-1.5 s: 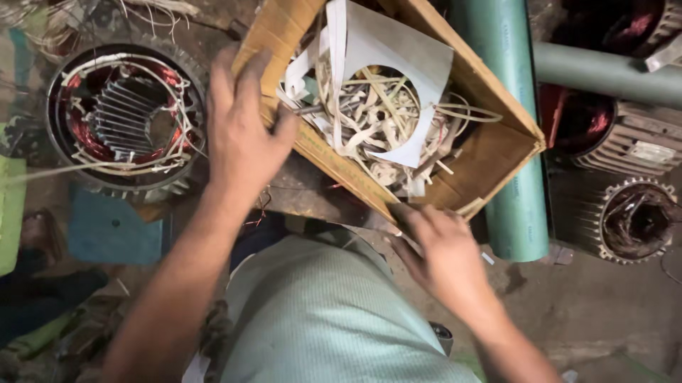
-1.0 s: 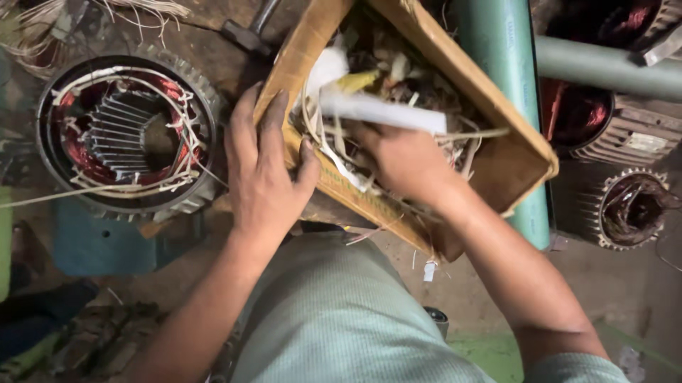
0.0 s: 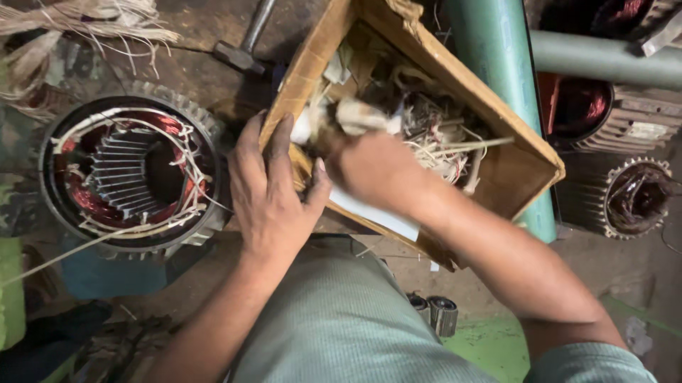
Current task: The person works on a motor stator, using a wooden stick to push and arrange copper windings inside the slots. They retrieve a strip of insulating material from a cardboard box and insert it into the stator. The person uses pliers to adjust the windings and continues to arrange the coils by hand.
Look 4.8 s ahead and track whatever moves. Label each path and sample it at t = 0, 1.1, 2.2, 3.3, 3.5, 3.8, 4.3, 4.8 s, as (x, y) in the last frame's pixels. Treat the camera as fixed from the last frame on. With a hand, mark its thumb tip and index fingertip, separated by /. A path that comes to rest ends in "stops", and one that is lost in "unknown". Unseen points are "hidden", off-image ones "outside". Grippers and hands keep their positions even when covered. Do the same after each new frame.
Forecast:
open cardboard box: (410, 133) (400, 136) (397, 142) (409, 104) (399, 92) (390, 93) (393, 103) (384, 116)
white insulation sheet with round cutout: (373, 213) (351, 219) (357, 238) (393, 128) (393, 128) (393, 128) (368, 109) (326, 32)
long cream insulating sleeve: (469, 145) (469, 145) (469, 145) (441, 69) (482, 82) (468, 92) (457, 109) (457, 109)
left hand: (316, 162)/(283, 115) (307, 179)/(271, 135) (306, 189)/(272, 146) (330, 100)/(299, 47) (338, 69)/(305, 19) (349, 118)/(332, 71) (342, 179)/(352, 162) (313, 197)/(341, 176)
right hand: (338, 169)/(341, 139) (366, 168)/(359, 149) (336, 192)/(330, 170) (477, 60)/(471, 58) (517, 76)/(513, 70) (475, 81)/(484, 75) (373, 166)/(345, 144) (406, 99)/(390, 79)

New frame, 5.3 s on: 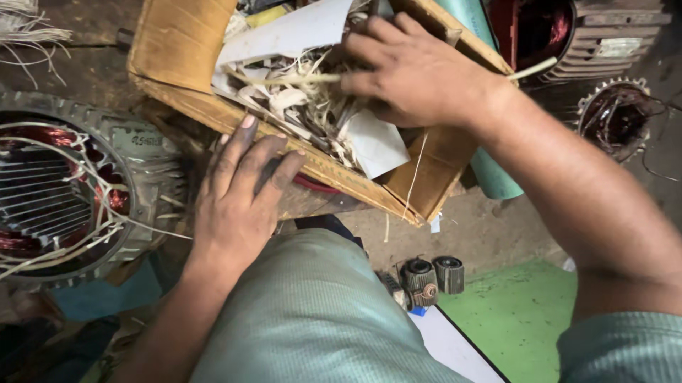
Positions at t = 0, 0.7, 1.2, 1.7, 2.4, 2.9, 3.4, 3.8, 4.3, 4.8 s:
open cardboard box: (320, 80) (321, 85) (321, 90) (326, 93) (330, 106) (334, 100) (336, 100) (339, 100) (337, 73) (341, 77)
white insulation sheet with round cutout: (288, 34) (264, 38) (266, 50) (292, 97) (243, 30) (280, 46) (306, 68) (317, 70) (332, 114) (332, 114)
long cream insulating sleeve: (341, 78) (301, 52) (304, 84) (412, 205) (412, 205) (412, 205) hidden hidden hidden hidden
short thin insulating sleeve: hidden hidden hidden hidden hidden hidden hidden hidden (348, 136) (141, 111)
left hand: (274, 180)/(297, 156) (281, 196)/(296, 166) (282, 194)/(296, 170) (282, 197)/(298, 173) (278, 206)/(293, 181) (281, 206)/(296, 179) (282, 211)/(299, 184) (281, 205)/(298, 180) (299, 183)/(284, 119) (128, 91)/(143, 110)
right hand: (377, 112)/(345, 90) (344, 72)/(336, 57) (341, 102)/(310, 88) (304, 161)/(290, 144) (336, 97)/(328, 78) (300, 128)/(270, 115) (301, 113)/(294, 96) (316, 122)/(303, 96) (382, 141)/(378, 138) (375, 162)/(385, 138)

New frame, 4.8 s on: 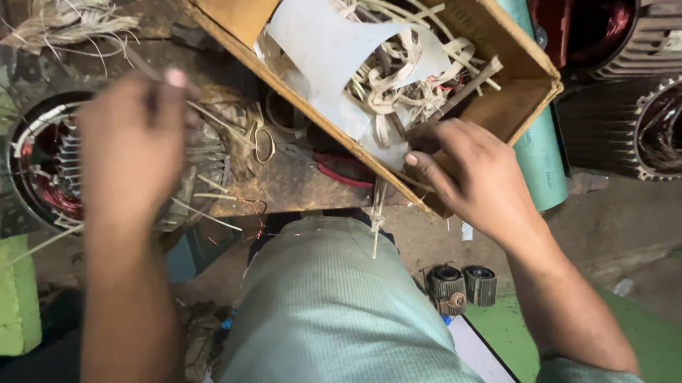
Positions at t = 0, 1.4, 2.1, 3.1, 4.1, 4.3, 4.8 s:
open cardboard box: (378, 69) (371, 100) (365, 94) (368, 95) (354, 93) (360, 94) (383, 78)
white insulation sheet with round cutout: (330, 59) (329, 81) (323, 92) (319, 95) (363, 37) (371, 34) (358, 47)
long cream insulating sleeve: hidden hidden hidden hidden (370, 109) (374, 110) (381, 136)
straight thin insulating sleeve: hidden hidden hidden hidden (344, 80) (348, 74) (366, 56)
left hand: (176, 79)/(188, 97) (323, 164)/(310, 151) (325, 161)/(309, 145) (326, 153)/(313, 141) (316, 144)/(303, 135) (330, 141)/(310, 136) (377, 119)/(356, 113)
right hand: (408, 159)/(420, 135) (382, 119)/(378, 108) (352, 118)/(326, 104) (312, 116)/(304, 93) (364, 97)/(346, 90) (368, 94)/(352, 80) (376, 74)/(374, 60)

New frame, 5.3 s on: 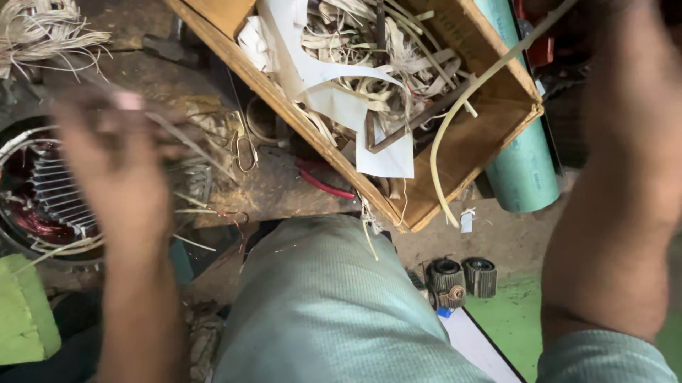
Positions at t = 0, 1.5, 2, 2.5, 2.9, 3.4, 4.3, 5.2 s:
open cardboard box: (362, 80) (445, 15) (495, 19) (428, 50) (394, 51) stops
straight thin insulating sleeve: (186, 138) (236, 119) stops
curved cream insulating sleeve: hidden (366, 119) (366, 119) (377, 113) (380, 187) (280, 212) (195, 247) (134, 186)

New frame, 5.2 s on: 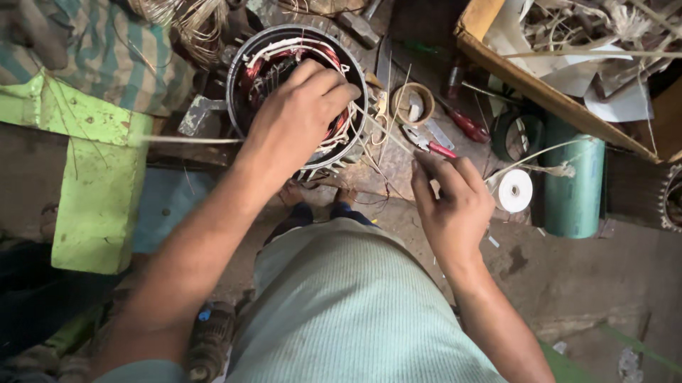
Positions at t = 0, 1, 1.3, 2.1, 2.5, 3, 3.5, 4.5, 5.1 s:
curved cream insulating sleeve: (386, 133) (374, 166) (429, 204) (423, 116) (424, 124) (422, 117) (442, 89) stops
cut piece of cream sleeve: hidden hidden hidden hidden hidden (346, 224) (421, 224) outside (674, 148)
red-handled pliers: (430, 145) (430, 145) (430, 145) (427, 159) (429, 152) stops
flat metal cutting blade: (439, 133) (439, 133) (439, 133) (452, 171) (458, 189) (402, 186) (399, 162) (425, 165) (425, 165)
left hand: (327, 113)/(353, 88) (342, 133)/(352, 126) (405, 225)/(422, 209) (424, 142)/(412, 143) (403, 171)/(388, 161) (396, 170)/(385, 161) (409, 172)/(404, 166) (514, 257)/(508, 233) (434, 239)/(428, 221)
right hand: (417, 168)/(421, 156) (401, 202)/(403, 185) (418, 219)/(434, 209) (439, 125)/(440, 115) (443, 175)/(449, 156) (410, 203)/(395, 170) (416, 178)/(400, 150) outside/(675, 221) (545, 199)/(539, 177)

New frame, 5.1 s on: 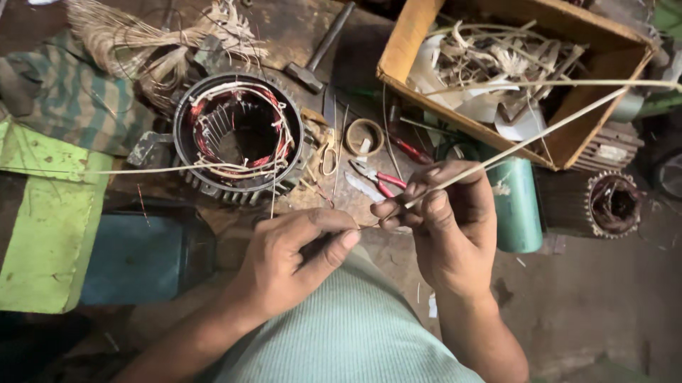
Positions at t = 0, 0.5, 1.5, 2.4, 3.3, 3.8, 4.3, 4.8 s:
cut piece of cream sleeve: (511, 149) (479, 190) (451, 175) (414, 173) (334, 203) (319, 174) hidden hidden
thin copper lead wire: (368, 226) (354, 234) (367, 169) (357, 162) (351, 239) (350, 225) (385, 311) (331, 202)
left hand: (353, 240)/(350, 227) (346, 248)/(339, 225) (349, 170)/(352, 158) (326, 171)/(342, 135) (424, 356)/(429, 331) (431, 345)/(437, 323) (376, 290)/(372, 275) (322, 215)/(316, 202)
right hand: (434, 197)/(432, 182) (405, 228)/(407, 216) (393, 175)/(391, 168) (395, 185)/(396, 162) (313, 190)/(319, 184) (303, 167)/(298, 156) (338, 258)/(311, 219) (356, 192)/(342, 188)

